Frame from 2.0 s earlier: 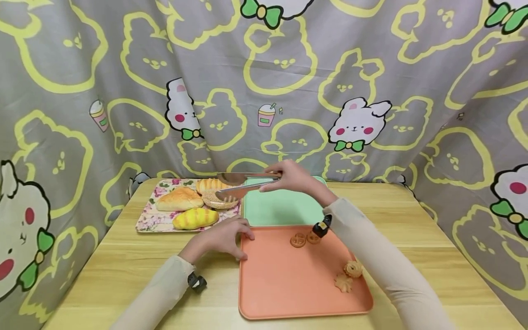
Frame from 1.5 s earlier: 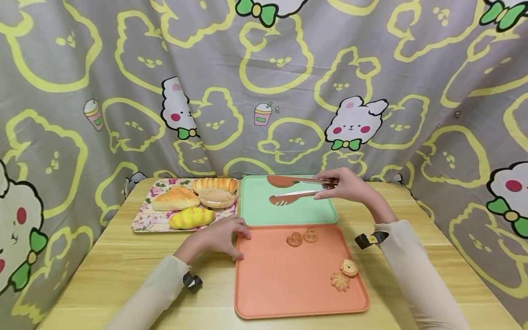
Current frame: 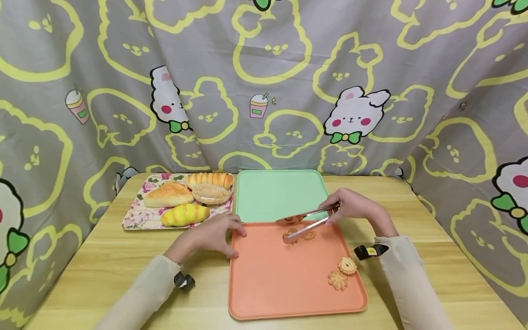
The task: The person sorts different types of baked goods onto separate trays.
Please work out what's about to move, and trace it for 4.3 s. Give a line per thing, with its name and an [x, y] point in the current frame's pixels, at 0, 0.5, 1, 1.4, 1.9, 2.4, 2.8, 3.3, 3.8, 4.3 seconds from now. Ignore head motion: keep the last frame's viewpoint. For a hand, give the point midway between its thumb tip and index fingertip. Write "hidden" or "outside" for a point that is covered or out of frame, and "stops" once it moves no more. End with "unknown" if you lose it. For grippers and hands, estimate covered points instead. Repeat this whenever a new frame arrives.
metal tongs: [314, 218] [306, 218] [305, 216] [303, 213] [294, 193] [275, 170] [269, 171] [270, 172] [269, 175] [273, 172]
round smiley-face cookie: [290, 237] [286, 231] [282, 231] [278, 229] [267, 197] [253, 169] [252, 174] [251, 182] [245, 185] [245, 184]
right hand: [324, 220] [317, 220] [314, 218] [312, 216] [301, 197] [282, 173] [272, 174] [270, 176] [271, 177] [275, 176]

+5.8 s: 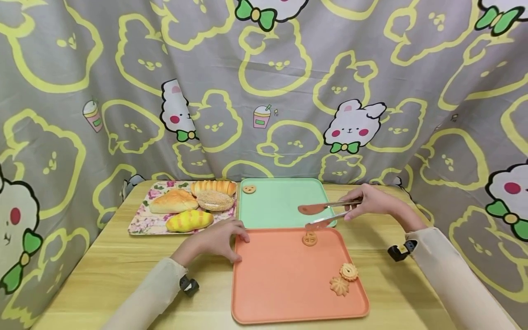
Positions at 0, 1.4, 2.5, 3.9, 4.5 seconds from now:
metal tongs: [336, 211] [331, 218] [310, 188] [285, 182] [285, 180]
round brown patterned cookie: [309, 238] [308, 236] [282, 192] [267, 185] [266, 191]
right hand: [343, 213] [335, 222] [312, 190] [287, 184] [289, 187]

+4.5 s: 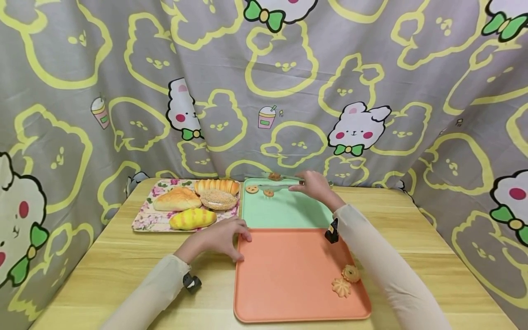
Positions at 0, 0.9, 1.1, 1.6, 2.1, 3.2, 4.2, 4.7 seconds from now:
metal tongs: [289, 181] [317, 188] [335, 195] [358, 230] [354, 240] [339, 226] [332, 220] [329, 207]
round pale scalloped cookie: [351, 273] [351, 273] [351, 273] [351, 273] [341, 266] [313, 242] [305, 235] [299, 216]
right hand: [293, 188] [318, 190] [337, 199] [364, 231] [360, 242] [345, 228] [338, 223] [334, 210]

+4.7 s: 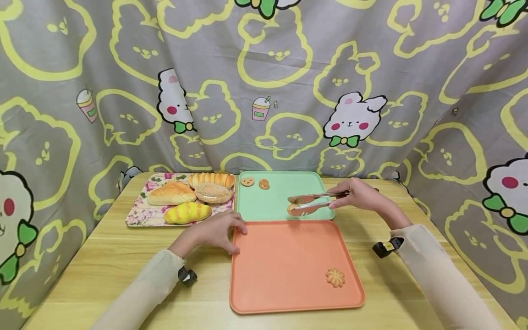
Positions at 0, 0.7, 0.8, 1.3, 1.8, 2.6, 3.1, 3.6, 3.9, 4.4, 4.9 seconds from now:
metal tongs: [324, 200] [308, 179] [306, 178] [302, 178] [302, 180] [304, 180] [315, 187] [333, 210] [343, 229] [342, 242] [336, 235]
round pale scalloped cookie: [294, 209] [285, 175] [284, 174] [282, 176] [282, 178] [280, 182] stops
flower-shaped cookie: [335, 277] [335, 277] [335, 277] [335, 277] [335, 277] [335, 277] [335, 277] [335, 277] [335, 277] [328, 272] [313, 261]
right hand: [329, 202] [314, 181] [311, 180] [305, 181] [303, 183] [304, 182] [317, 189] [337, 212] [349, 231] [349, 243] [341, 237]

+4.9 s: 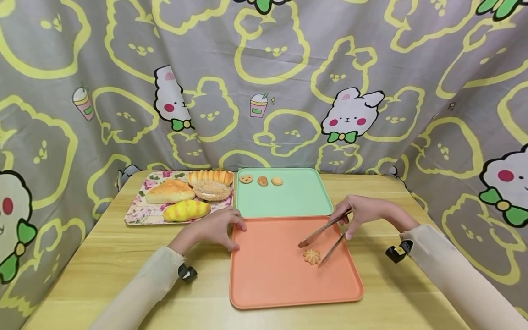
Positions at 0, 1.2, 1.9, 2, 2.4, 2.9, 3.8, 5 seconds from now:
metal tongs: [334, 231] [327, 226] [323, 196] [324, 192] [323, 173] [319, 175] [312, 177] [317, 165]
flower-shaped cookie: [312, 257] [302, 246] [293, 204] [293, 196] [297, 167] [297, 169] [292, 175] [290, 181]
right hand: [339, 232] [333, 228] [330, 200] [330, 194] [327, 177] [320, 176] [314, 182] [321, 170]

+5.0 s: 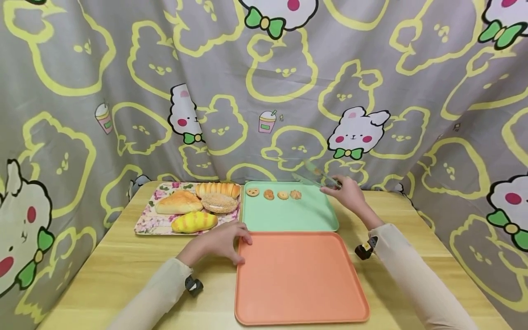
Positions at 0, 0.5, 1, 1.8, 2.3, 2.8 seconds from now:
metal tongs: [323, 180] [345, 183] [351, 196] [349, 206] [350, 207] [351, 210]
right hand: [328, 184] [348, 189] [354, 203] [353, 211] stops

